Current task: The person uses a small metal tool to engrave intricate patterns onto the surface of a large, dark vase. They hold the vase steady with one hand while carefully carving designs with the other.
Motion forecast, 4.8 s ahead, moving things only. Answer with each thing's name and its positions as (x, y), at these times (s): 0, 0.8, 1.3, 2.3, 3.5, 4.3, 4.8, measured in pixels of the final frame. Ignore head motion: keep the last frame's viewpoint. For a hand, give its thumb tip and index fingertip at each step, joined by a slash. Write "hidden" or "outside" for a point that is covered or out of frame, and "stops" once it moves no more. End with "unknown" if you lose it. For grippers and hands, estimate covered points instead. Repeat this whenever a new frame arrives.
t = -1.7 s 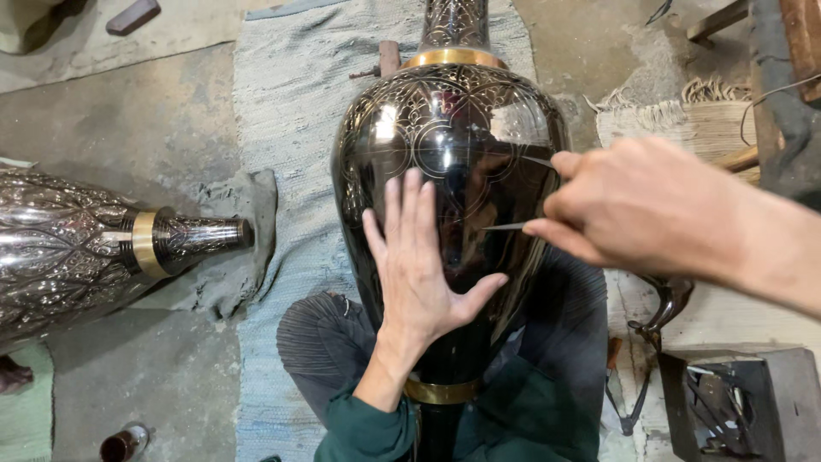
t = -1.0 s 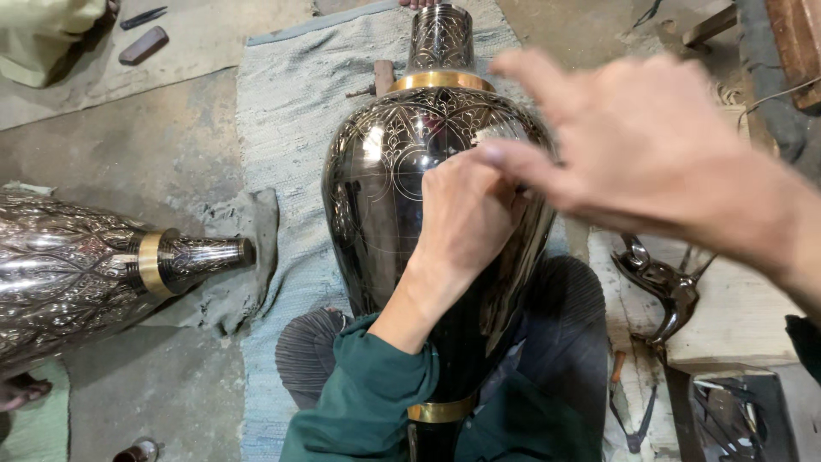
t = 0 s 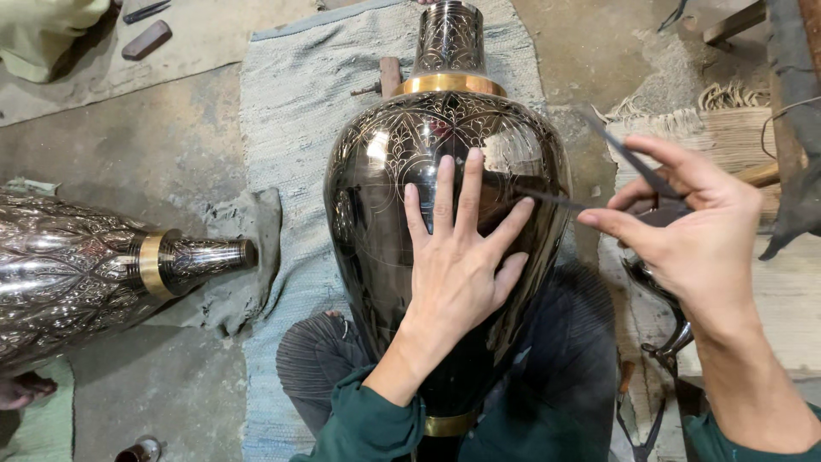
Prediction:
large dark vase with brass bands, partly engraved: (448, 236) (447, 235) (447, 233) (433, 245) (433, 238) (436, 235) (437, 232)
metal divider compass: (635, 193) (624, 195) (601, 182) hidden (543, 240) (558, 242) (578, 229)
right hand: (593, 210)/(623, 143) (589, 211)/(620, 155) (582, 199)/(591, 143) (512, 158)/(527, 134) (513, 267)/(582, 263) (520, 279)/(538, 192) (566, 271)/(535, 191)

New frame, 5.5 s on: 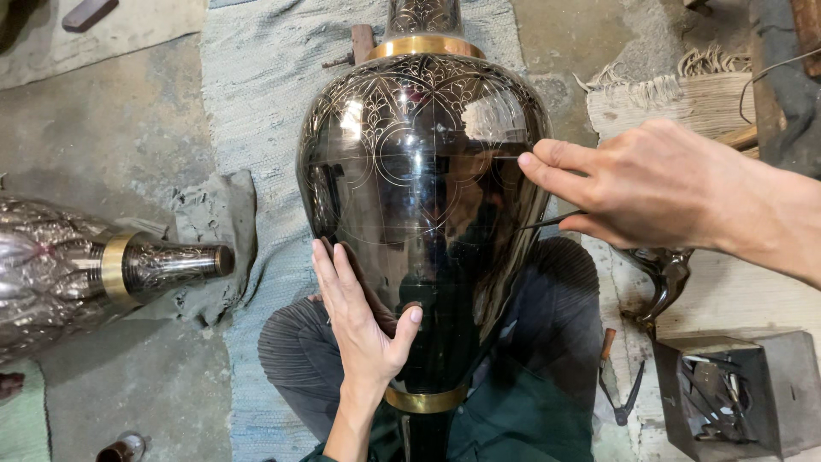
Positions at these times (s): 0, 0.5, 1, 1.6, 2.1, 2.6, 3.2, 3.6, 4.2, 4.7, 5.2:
large dark vase with brass bands, partly engraved: (422, 207) (423, 208) (424, 214) (437, 217) (427, 223) (430, 218) (423, 236) stops
metal divider compass: (571, 193) (573, 191) (577, 192) (583, 147) (570, 132) (615, 171) (598, 159) (586, 159) (582, 158) stops
left hand: (420, 306)/(335, 247) (421, 306)/(335, 246) (421, 306)/(333, 247) (394, 301)/(316, 241) (327, 283)/(329, 230) (344, 273)/(317, 242) (504, 247)/(499, 172) (503, 244)/(495, 162) stops
right hand: (567, 234)/(526, 159) (566, 227)/(525, 159) (568, 239)/(529, 158) (566, 125)/(556, 140) (542, 133)/(552, 115) (590, 203)/(579, 160) (569, 187)/(581, 88) (562, 187)/(556, 93) (561, 188)/(548, 93) (561, 187)/(549, 93) (560, 186)/(540, 92)

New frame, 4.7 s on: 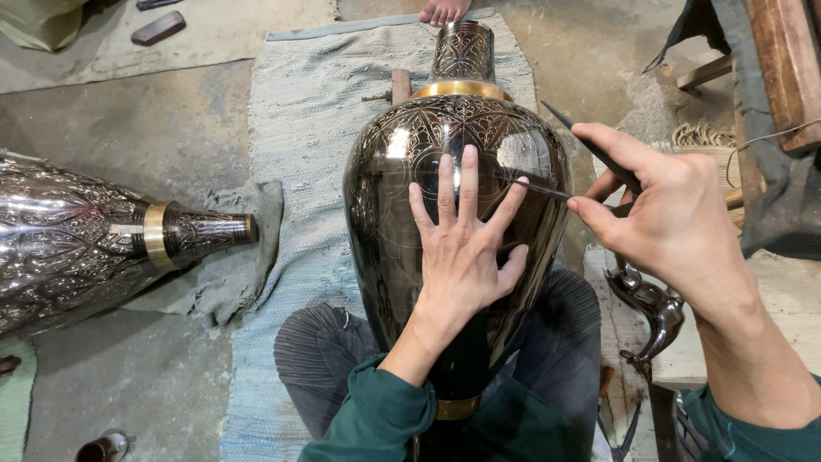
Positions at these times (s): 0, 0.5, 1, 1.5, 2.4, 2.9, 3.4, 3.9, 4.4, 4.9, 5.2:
metal divider compass: (598, 177) (597, 176) (593, 174) (532, 206) (529, 212) (571, 213) (574, 210) (568, 219) stops
left hand: (522, 252)/(525, 179) (522, 251)/(523, 179) (522, 250)/(523, 179) (434, 285)/(398, 213) (436, 286)/(400, 212) (457, 272)/(421, 188) (504, 260)/(459, 166) (516, 260)/(462, 161) stops
right hand: (580, 200)/(577, 127) (579, 200)/(571, 125) (577, 197)/(563, 121) (541, 213)/(518, 201) (552, 212)/(568, 229) (589, 210)/(604, 206) (597, 213)/(594, 203) (599, 216)/(575, 218) (606, 221)/(580, 219) (607, 221)/(594, 222) (602, 224)/(589, 221)

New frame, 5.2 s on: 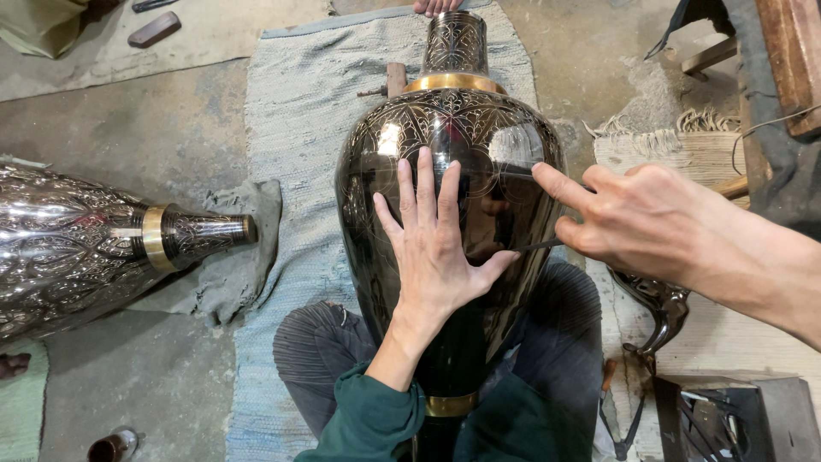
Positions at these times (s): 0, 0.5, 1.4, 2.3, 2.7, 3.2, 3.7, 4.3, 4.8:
metal divider compass: (568, 214) (557, 208) (515, 213) hidden hidden hidden (514, 212) (551, 220) (540, 213)
left hand: (511, 258)/(450, 161) (448, 263)/(413, 173) (428, 273)/(390, 192) (503, 185)/(515, 177) (517, 170)/(516, 156) (525, 165)/(505, 156) (427, 195)/(428, 118) (433, 198)/(431, 121) (432, 202)/(429, 121)
right hand: (600, 219)/(586, 217) (555, 234)/(566, 216) (475, 241)/(525, 237) (497, 159)/(498, 125) (487, 131)/(494, 63) (496, 121)/(526, 107) (482, 245)/(522, 234) (572, 229)/(556, 220) (517, 243)/(538, 174)

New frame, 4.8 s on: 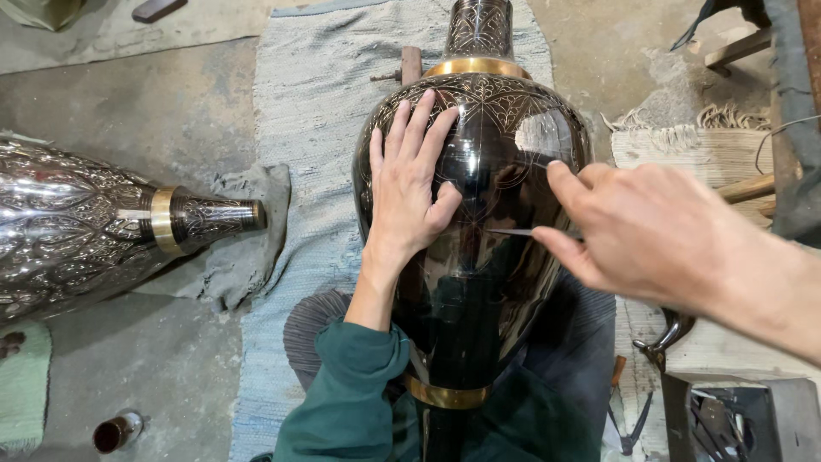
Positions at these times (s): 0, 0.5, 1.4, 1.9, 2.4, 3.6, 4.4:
large dark vase with brass bands, partly engraved: (467, 216) (469, 209) (471, 203) (471, 204) (469, 204) (453, 229) (471, 222)
metal divider compass: (564, 208) (573, 220) (611, 198) (610, 197) (612, 192) (625, 176) (643, 181)
left hand: (451, 193)/(452, 108) (452, 192)/(453, 108) (445, 188)/(448, 102) (443, 189)/(446, 101) (443, 190)/(446, 103) (338, 215)/(369, 204) (533, 239)/(554, 179)
right hand: (540, 238)/(563, 167) (558, 256)/(569, 181) (600, 238)/(558, 164) (605, 237)/(567, 166) (607, 231)/(556, 161) (610, 173)/(590, 166) (610, 206)/(627, 126)

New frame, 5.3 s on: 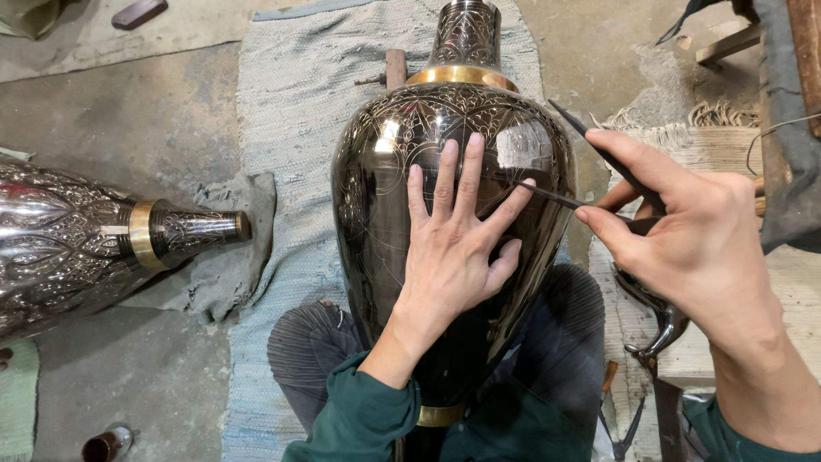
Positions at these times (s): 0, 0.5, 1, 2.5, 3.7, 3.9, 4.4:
metal divider compass: (613, 186) (545, 189) (522, 211) (584, 209) (580, 220) stops
right hand: (588, 213)/(592, 130) (582, 193)/(518, 164) (495, 246)/(530, 226) (602, 200)/(644, 191) (605, 236)/(599, 222) stops

